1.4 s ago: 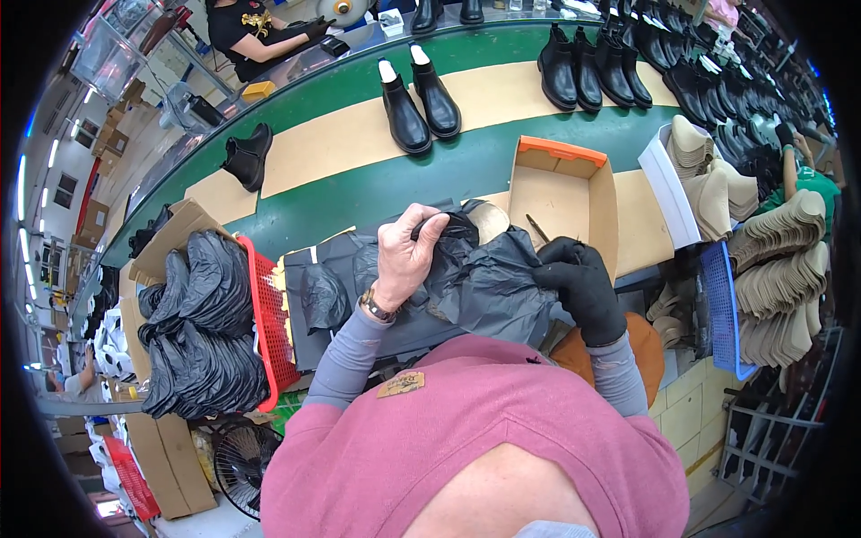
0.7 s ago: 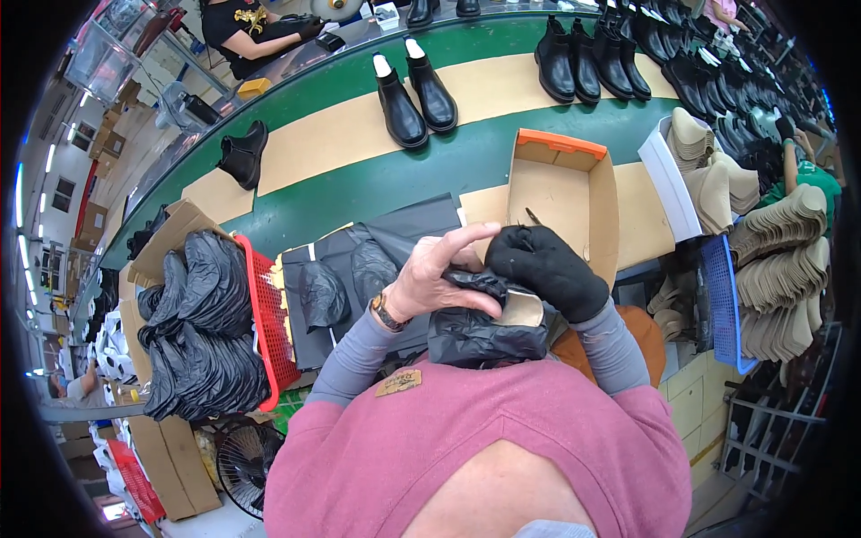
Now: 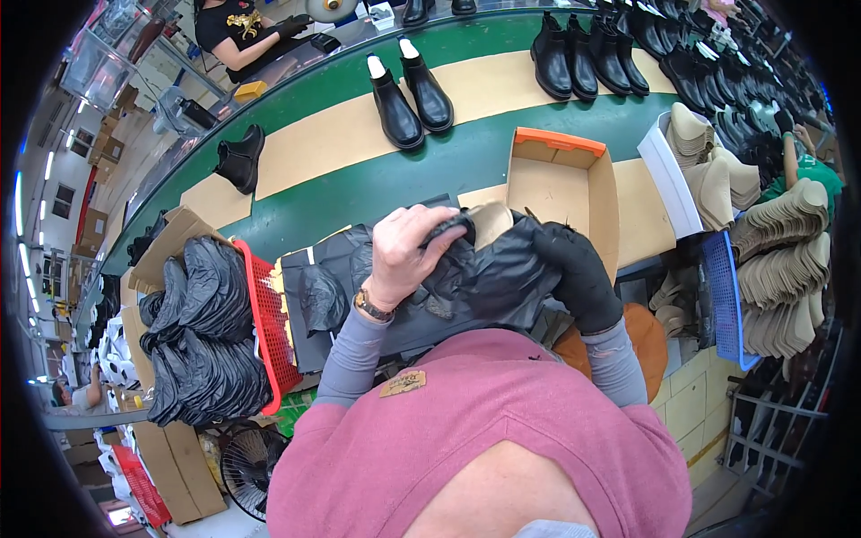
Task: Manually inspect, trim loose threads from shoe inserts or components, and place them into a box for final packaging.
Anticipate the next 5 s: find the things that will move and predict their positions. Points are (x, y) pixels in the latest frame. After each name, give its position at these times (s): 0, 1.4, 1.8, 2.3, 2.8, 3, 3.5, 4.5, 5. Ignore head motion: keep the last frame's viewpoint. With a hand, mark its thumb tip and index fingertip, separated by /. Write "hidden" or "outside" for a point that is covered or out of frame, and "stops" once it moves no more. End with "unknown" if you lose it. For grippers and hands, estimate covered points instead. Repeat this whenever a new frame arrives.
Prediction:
cardboard shoe insert wrapped in black paper: (487, 258) (486, 254) (477, 242) (513, 253) (516, 261) (510, 263) (509, 261) (512, 268) (518, 271)
orange-handled scissors: (531, 215) (557, 248) (571, 231) (582, 280) (572, 281) (568, 281) (565, 283) stops
left hand: (458, 232)/(452, 215) (461, 226)/(468, 201) (455, 214)/(460, 189) (493, 222)/(500, 200) (500, 235)/(511, 217) (495, 235)/(506, 216) (496, 233)/(507, 216) (501, 236)/(511, 223) (508, 239)/(516, 228)
right hand: (537, 242)/(528, 243) (569, 263)/(572, 262) (582, 269)/(588, 261) (584, 325)/(574, 292) (568, 329)/(576, 305) (565, 324)/(570, 293) (555, 322)/(568, 304) (552, 313)/(563, 300) (547, 315)/(552, 295)

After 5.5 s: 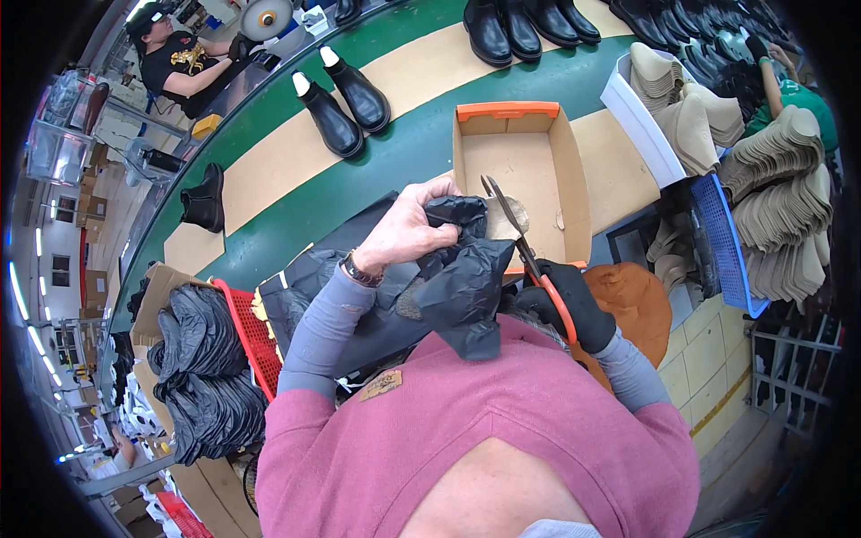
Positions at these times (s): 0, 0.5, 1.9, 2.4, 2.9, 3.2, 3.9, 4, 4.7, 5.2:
cardboard shoe insert wrapped in black paper: (470, 266) (469, 269) (457, 265) (435, 275) (402, 262) (379, 214) (373, 230) (368, 226) (382, 252) (349, 223)
left hand: (456, 232)/(460, 217) (459, 237)/(465, 223) (428, 263)/(448, 199) (413, 270)/(420, 186) (365, 258)/(400, 207) (345, 236)/(327, 166) (373, 241)/(332, 228) (369, 238)/(323, 211) (361, 243)/(341, 214) (329, 248)/(350, 218)
right hand: (521, 300)/(529, 279) (518, 306)/(518, 275) (513, 223)/(510, 210) (463, 212)/(457, 218) (436, 257)/(403, 233) (483, 222)/(493, 135) (396, 262)/(366, 244) (393, 269)/(367, 247) (416, 246)/(378, 216) (404, 270)/(389, 195)

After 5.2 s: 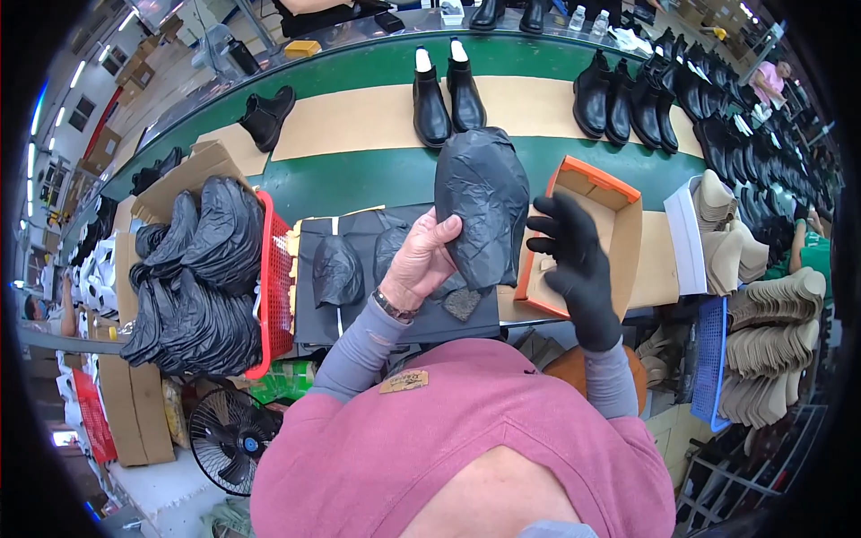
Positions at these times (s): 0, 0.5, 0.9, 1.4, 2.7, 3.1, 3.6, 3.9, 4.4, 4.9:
cardboard shoe insert wrapped in black paper: (482, 204) (458, 249) (403, 241) (374, 239) (340, 276) (376, 263) (371, 264) (350, 260) (336, 303) (440, 241)
left hand: (459, 217)/(477, 200) (453, 244)/(463, 206) (409, 222)/(407, 196) (392, 224)/(395, 203) (377, 293)/(367, 258) (396, 312)/(369, 255) (393, 305)/(395, 262) (387, 288)/(379, 258) (190, 256)/(169, 242) (162, 305)/(142, 303)
right hand: (537, 265)/(547, 200) (507, 201)/(500, 173) (459, 222)/(472, 180) (440, 267)/(412, 238) (402, 241)/(396, 203) (393, 232)/(391, 225) (401, 238)/(401, 216) (404, 299)/(382, 258) (404, 307)/(382, 246) (422, 281)/(405, 229)

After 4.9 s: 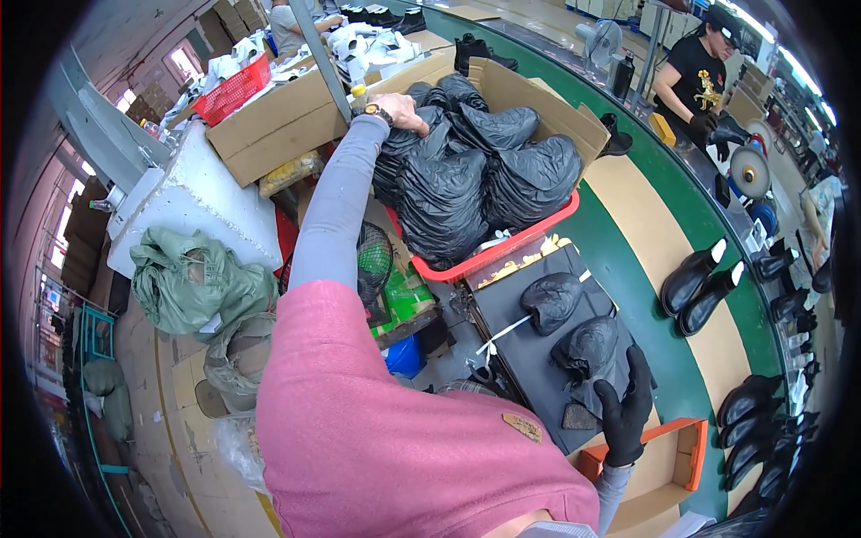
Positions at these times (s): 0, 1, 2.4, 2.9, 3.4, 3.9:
cardboard shoe insert wrapped in black paper: (428, 124) (657, 356) (621, 448) (620, 444) (659, 455) (662, 456)
left hand: (425, 137)/(407, 111) (630, 357)/(671, 328) (648, 444)/(672, 449) (647, 440)/(667, 442) (655, 449)/(669, 445) (646, 454)/(665, 451)
right hand: (600, 387)/(634, 351) (648, 401)/(657, 381) (638, 454)/(655, 446) (639, 457)/(649, 455) (639, 459)/(666, 444) (644, 467)/(679, 459)

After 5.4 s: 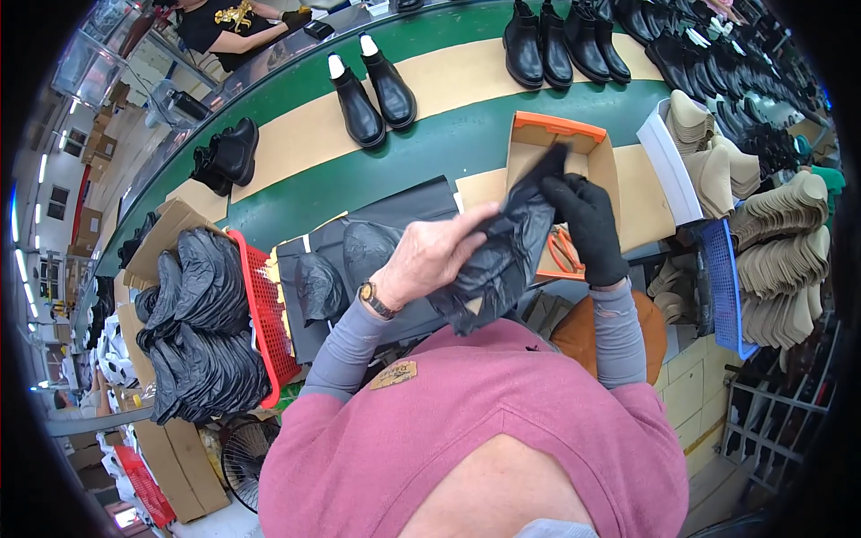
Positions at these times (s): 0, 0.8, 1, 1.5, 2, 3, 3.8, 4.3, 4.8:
cardboard shoe insert wrapped in black paper: (500, 249) (505, 219) (524, 216) (512, 212) (475, 264) (484, 270) (502, 232) (509, 255) (483, 257)
left hand: (478, 243)/(491, 206) (484, 234)/(470, 197) (479, 252)/(480, 199) (447, 227)/(471, 193) (439, 250)/(450, 238) (440, 258)/(457, 236) (463, 241)/(470, 210) (484, 257)/(513, 229) (476, 251)/(486, 221)
right hand: (550, 189)/(540, 192) (536, 229)/(539, 215) (547, 237)/(546, 216) (520, 245)/(515, 197) (518, 233)/(511, 207) (494, 245)/(466, 232) (503, 226)/(511, 195) (508, 258)/(511, 228) (506, 258)/(496, 229)

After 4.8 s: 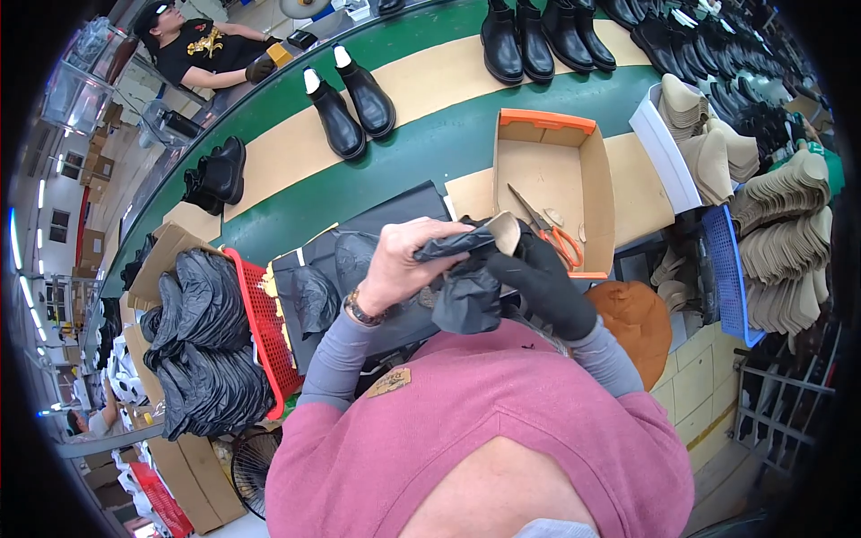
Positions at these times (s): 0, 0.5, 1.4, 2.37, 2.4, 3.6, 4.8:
cardboard shoe insert wrapped in black paper: (468, 265) (440, 249) (459, 236) (503, 240) (502, 240) (503, 239) (508, 246)
orange-handled scissors: (545, 229) (542, 226) (591, 241) (566, 273) (565, 273) (562, 276) (564, 268)
left hand: (462, 259)/(468, 229) (429, 234)/(435, 212) (450, 214)/(456, 193) (492, 218)/(510, 193) (489, 218)/(505, 195) (486, 220)/(497, 200) (491, 228)/(496, 209)
right hand: (491, 265)/(481, 236) (560, 244)/(563, 233) (581, 286)/(578, 282) (565, 332)/(568, 295) (566, 330)/(569, 294) (553, 318)/(569, 299) (555, 309)/(571, 274)

